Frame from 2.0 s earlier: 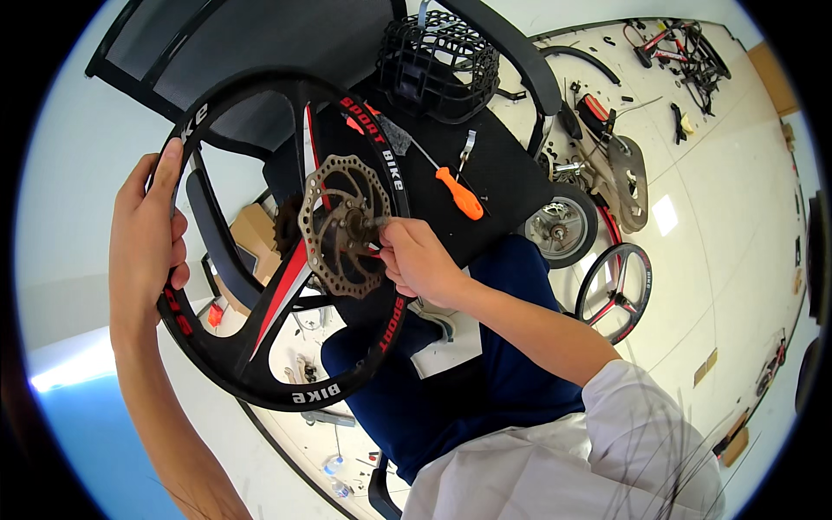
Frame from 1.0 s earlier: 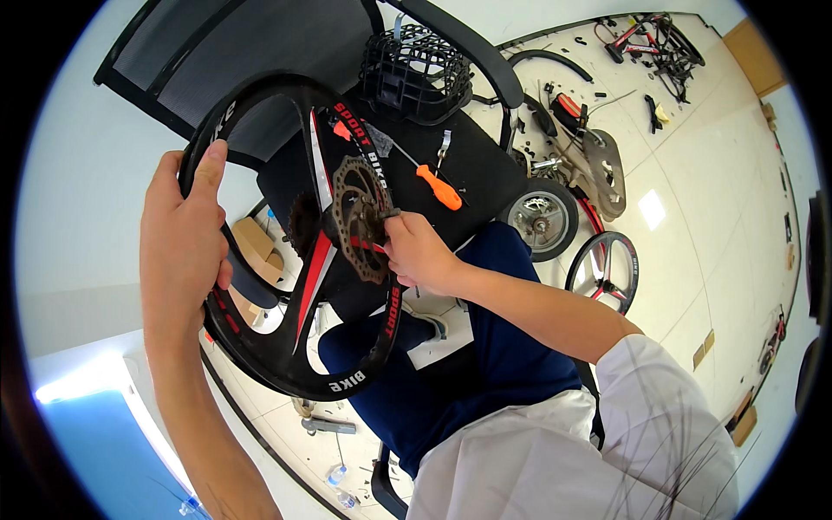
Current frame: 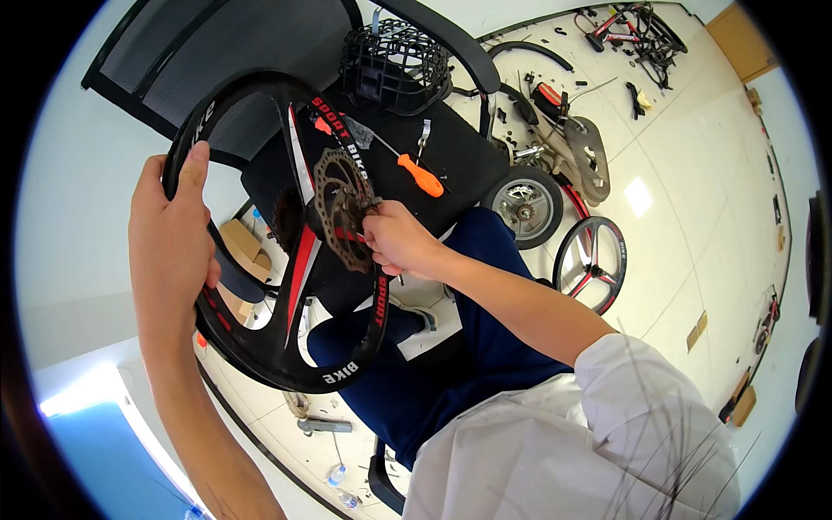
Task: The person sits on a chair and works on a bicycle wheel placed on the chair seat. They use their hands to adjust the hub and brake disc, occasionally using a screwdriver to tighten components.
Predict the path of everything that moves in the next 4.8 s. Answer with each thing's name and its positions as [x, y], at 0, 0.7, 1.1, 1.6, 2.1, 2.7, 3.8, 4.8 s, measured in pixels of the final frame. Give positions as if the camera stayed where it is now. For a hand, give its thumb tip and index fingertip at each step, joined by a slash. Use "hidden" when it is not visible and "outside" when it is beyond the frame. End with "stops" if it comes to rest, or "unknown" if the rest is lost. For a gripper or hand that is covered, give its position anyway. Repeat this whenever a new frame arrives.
black three-spoke bicycle wheel with brake disc: [306, 224] [295, 219] [291, 220] [288, 215] [289, 200] stops
black hex key: [372, 204] [356, 202] [349, 199] [348, 196] [359, 193] [374, 189] hidden hidden
left hand: [200, 147]/[194, 181] [190, 143]/[173, 169] [184, 149]/[173, 175] [183, 144]/[184, 176] [198, 108]/[191, 141] [201, 109]/[186, 141] [196, 116]/[188, 149] [188, 127]/[175, 153]
right hand: [365, 228]/[366, 234] [355, 218]/[355, 230] [348, 215]/[351, 221] [348, 218]/[355, 220] [400, 223]/[415, 221] [353, 211]/[357, 206] [371, 186]/[378, 188] [359, 194]/[362, 210]

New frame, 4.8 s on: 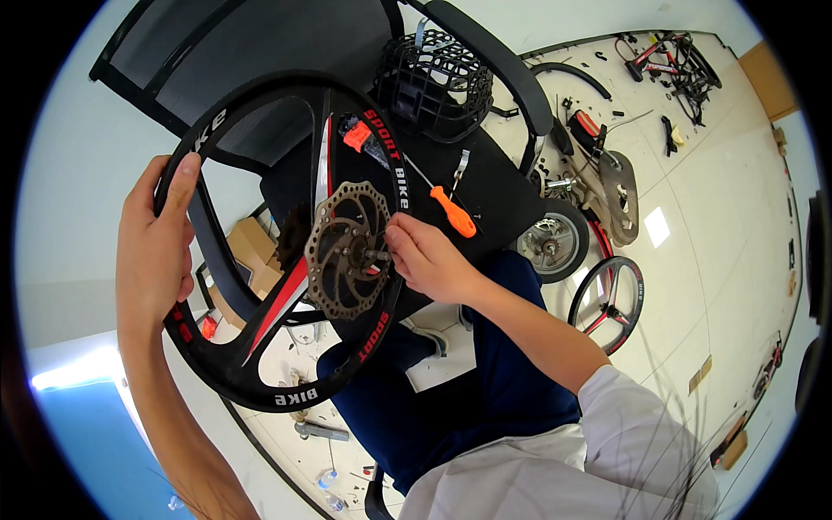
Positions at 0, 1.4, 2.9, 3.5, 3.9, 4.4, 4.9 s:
black hex key: hidden [379, 231] [434, 247] [442, 196] [423, 197] [409, 187] [399, 193]
left hand: [195, 153]/[182, 172] [201, 145]/[167, 167] [200, 157]/[196, 201] [203, 149]/[196, 192] [204, 151]/[189, 181] [206, 149]/[188, 177] [208, 148]/[185, 173]
right hand: [387, 232]/[388, 249] [380, 245]/[389, 233] [433, 236]/[419, 229] [436, 227]/[423, 225] [403, 231]/[399, 227] [396, 231]/[392, 221] [393, 231]/[386, 223]

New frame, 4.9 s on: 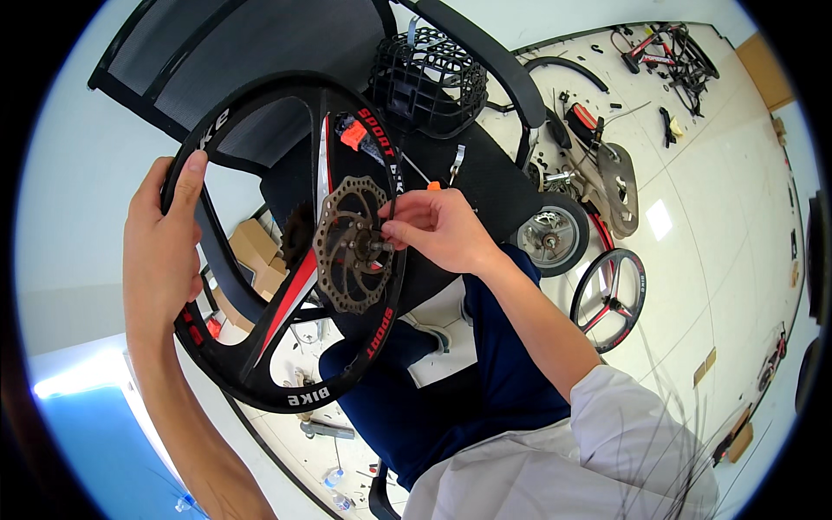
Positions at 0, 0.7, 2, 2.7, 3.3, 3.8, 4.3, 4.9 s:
black three-spoke bicycle wheel with brake disc: [312, 243] [313, 243] [317, 261] [318, 269] [311, 284] [312, 291] [316, 307] [328, 317]
black hex key: [394, 188] [416, 190] [418, 184] [424, 231] stops
left hand: [205, 150]/[184, 175] [208, 150]/[184, 171] [210, 155]/[203, 205] [203, 178]/[198, 213] [209, 184]/[202, 199] [205, 202]/[203, 220] [218, 225]/[213, 246] [230, 234]/[227, 267]
right hand: [389, 226]/[383, 218] [391, 232]/[392, 233] [402, 226]/[397, 225] [460, 211]/[464, 202] unknown

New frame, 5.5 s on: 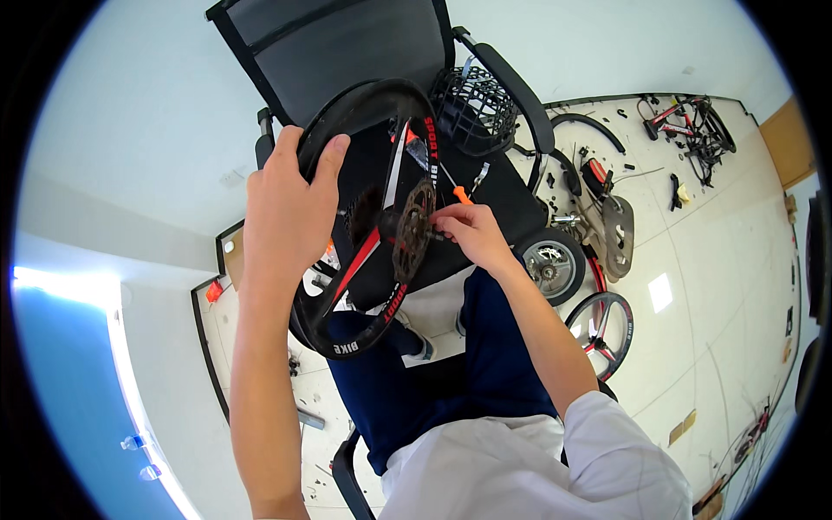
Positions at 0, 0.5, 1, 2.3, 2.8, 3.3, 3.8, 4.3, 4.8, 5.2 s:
right hand: [445, 217]/[431, 216] [454, 205]/[441, 200] [443, 207]/[427, 209] [442, 210]/[433, 216] [440, 205]/[428, 207] [445, 204]/[434, 214] [443, 214]/[428, 214] [454, 197]/[440, 193] [428, 228]/[418, 232] [437, 221]/[423, 226]

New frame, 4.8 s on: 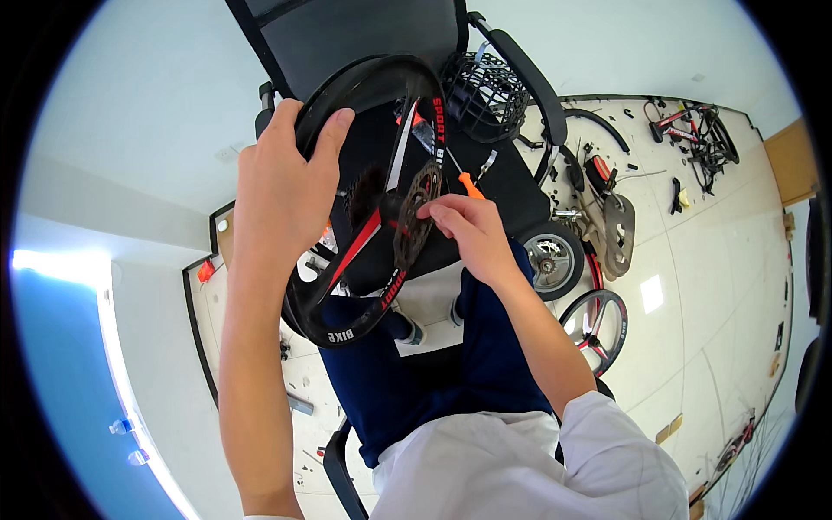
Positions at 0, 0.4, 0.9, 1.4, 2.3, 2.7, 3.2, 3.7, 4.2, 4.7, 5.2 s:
small brake disc bolt: hidden hidden hidden hidden [426, 216] [422, 216] [427, 217] [423, 214] [426, 215] [422, 228] [418, 243]
right hand: [436, 212]/[424, 215] [447, 205]/[431, 209] [439, 222]/[425, 229] [439, 224]/[429, 219] [427, 223]/[433, 217] [427, 225]/[433, 215] [429, 226]/[436, 212] [429, 224]/[436, 216] [430, 223]/[436, 216] [423, 236]/[429, 237] [424, 251]/[425, 234]

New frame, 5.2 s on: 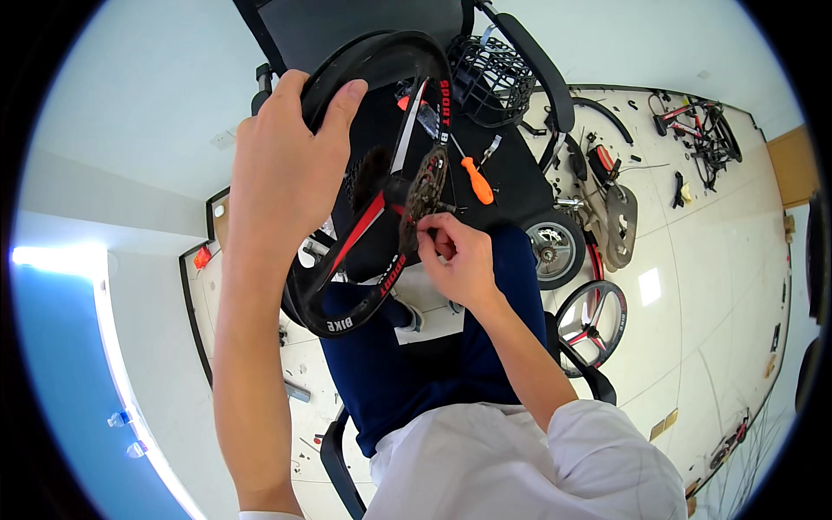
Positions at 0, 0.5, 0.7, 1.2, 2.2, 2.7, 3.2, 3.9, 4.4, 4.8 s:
small brake disc bolt: [419, 229] [460, 228] [472, 230] [495, 206] hidden hidden hidden hidden hidden hidden
left hand: [353, 84]/[314, 124] [357, 85]/[318, 123] [357, 87]/[320, 115] [354, 85]/[317, 129] [358, 83]/[318, 126] [358, 82]/[316, 127] [359, 82]/[318, 125] [357, 82]/[316, 126] [348, 81]/[307, 121] [330, 81]/[292, 129]
right hand: [425, 237]/[426, 219] [464, 234]/[458, 228] [481, 229]/[468, 229] [499, 205]/[494, 205] [423, 259]/[425, 217] [426, 263]/[425, 223] [433, 255]/[432, 217] [425, 222]/[427, 215] [438, 225]/[441, 229] [414, 219]/[418, 223]

